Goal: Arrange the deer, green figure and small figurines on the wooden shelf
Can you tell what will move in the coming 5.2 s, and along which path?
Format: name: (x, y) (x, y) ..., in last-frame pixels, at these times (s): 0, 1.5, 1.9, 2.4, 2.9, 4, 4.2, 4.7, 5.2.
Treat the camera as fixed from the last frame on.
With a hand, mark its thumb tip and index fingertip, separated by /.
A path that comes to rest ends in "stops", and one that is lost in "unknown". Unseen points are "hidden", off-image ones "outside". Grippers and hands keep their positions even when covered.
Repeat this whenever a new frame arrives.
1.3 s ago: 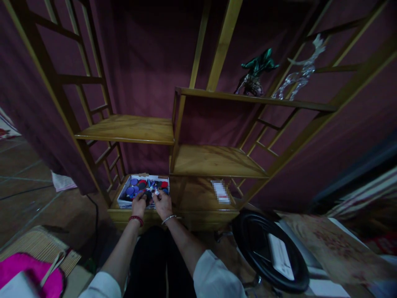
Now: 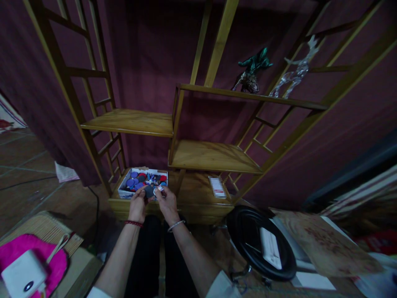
dark round figurine base: (149, 191) (150, 195) (151, 193) (153, 194) (154, 194) stops
left hand: (145, 191)/(147, 186) (149, 192)/(150, 190) (148, 192)/(150, 190) (150, 192)/(152, 191) (152, 192)/(153, 191) stops

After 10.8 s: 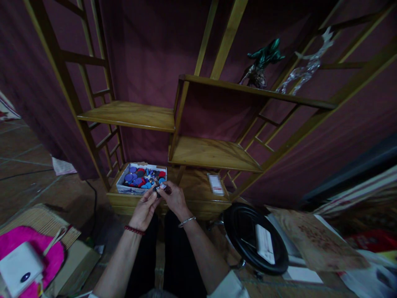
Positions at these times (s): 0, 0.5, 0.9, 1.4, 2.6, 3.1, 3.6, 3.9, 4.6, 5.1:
small white cat figurine: (162, 187) (163, 186) (163, 187) (162, 186) (164, 187) (163, 187) (167, 188) (167, 190) stops
left hand: (157, 194)/(156, 187) (158, 194)/(156, 185) (159, 194)/(156, 184) (158, 194)/(156, 183) (158, 192)/(158, 184) (157, 192)/(157, 184) (162, 194)/(162, 186) (162, 195)/(162, 188) stops
right hand: (160, 189)/(160, 186) (160, 189)/(161, 187) (160, 188)/(162, 188) (160, 188)/(161, 188) (161, 190)/(161, 183) (162, 191)/(161, 184) (166, 193)/(165, 186) stops

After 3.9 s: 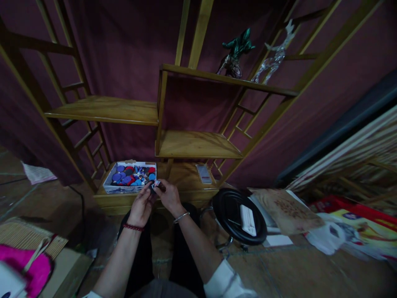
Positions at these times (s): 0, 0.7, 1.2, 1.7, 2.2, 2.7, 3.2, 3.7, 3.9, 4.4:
small white cat figurine: (156, 184) (157, 187) (155, 186) (157, 183) (154, 182) (154, 180) (153, 180) (155, 176) (156, 176) (161, 172)
dark round figurine base: (153, 189) (153, 191) (152, 190) (154, 187) (150, 186) (151, 184) (150, 185) (153, 182) (155, 181) (160, 178)
left hand: (152, 189)/(151, 182) (153, 192)/(152, 185) (152, 191)/(152, 184) (153, 189)/(152, 182) (151, 188)/(150, 181) (151, 187)/(150, 179) (149, 187)/(149, 179) (153, 186)/(152, 177) (154, 185)/(152, 176) (159, 181)/(157, 173)
right hand: (156, 188)/(155, 182) (157, 191)/(155, 185) (155, 189)/(154, 184) (156, 188)/(156, 182) (153, 186)/(152, 179) (153, 184)/(152, 179) (152, 182)/(151, 177) (155, 181)/(154, 174) (158, 180)/(155, 173) (163, 177)/(161, 170)

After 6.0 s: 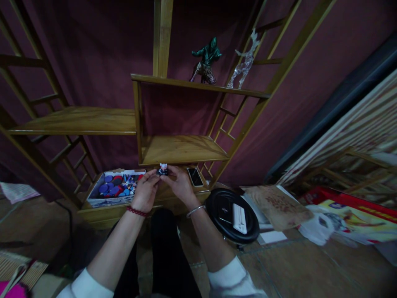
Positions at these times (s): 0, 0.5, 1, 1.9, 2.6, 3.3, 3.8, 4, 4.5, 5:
small white cat figurine: (163, 168) (169, 162) (173, 156) (177, 145) (177, 138) (176, 136) (173, 136) stops
dark round figurine base: (163, 173) (168, 166) (171, 161) (175, 149) (177, 142) (176, 141) (174, 141) stops
left hand: (161, 175)/(159, 170) (166, 168)/(163, 164) (169, 162)/(167, 159) (172, 154)/(176, 148) (175, 148)/(177, 141) (176, 148)/(177, 139) (172, 148)/(173, 139) stops
right hand: (162, 177)/(162, 167) (167, 170)/(167, 160) (172, 164)/(171, 156) (176, 152)/(176, 144) (177, 145)/(176, 138) (176, 143)/(174, 136) (173, 143)/(171, 137) stops

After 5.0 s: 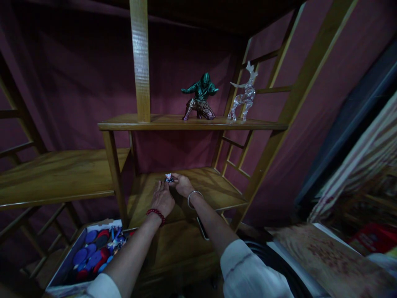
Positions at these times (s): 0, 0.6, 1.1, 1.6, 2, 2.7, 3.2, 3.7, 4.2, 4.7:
left hand: (167, 194)/(166, 183) (168, 195)/(167, 183) (168, 194)/(167, 184) (168, 195)/(166, 184) (167, 202)/(171, 194) (154, 232)/(164, 224) (139, 254)/(147, 252) (119, 268)/(126, 260) (109, 268)/(115, 263) (96, 271)/(101, 265)
right hand: (169, 185)/(166, 176) (167, 180)/(166, 175) (167, 180)/(166, 176) (172, 183)/(173, 174) (174, 190)/(172, 186) (162, 220)/(156, 218) (145, 254)/(138, 247) (126, 262)/(119, 263) (116, 258)/(108, 259) (116, 259)/(111, 259)

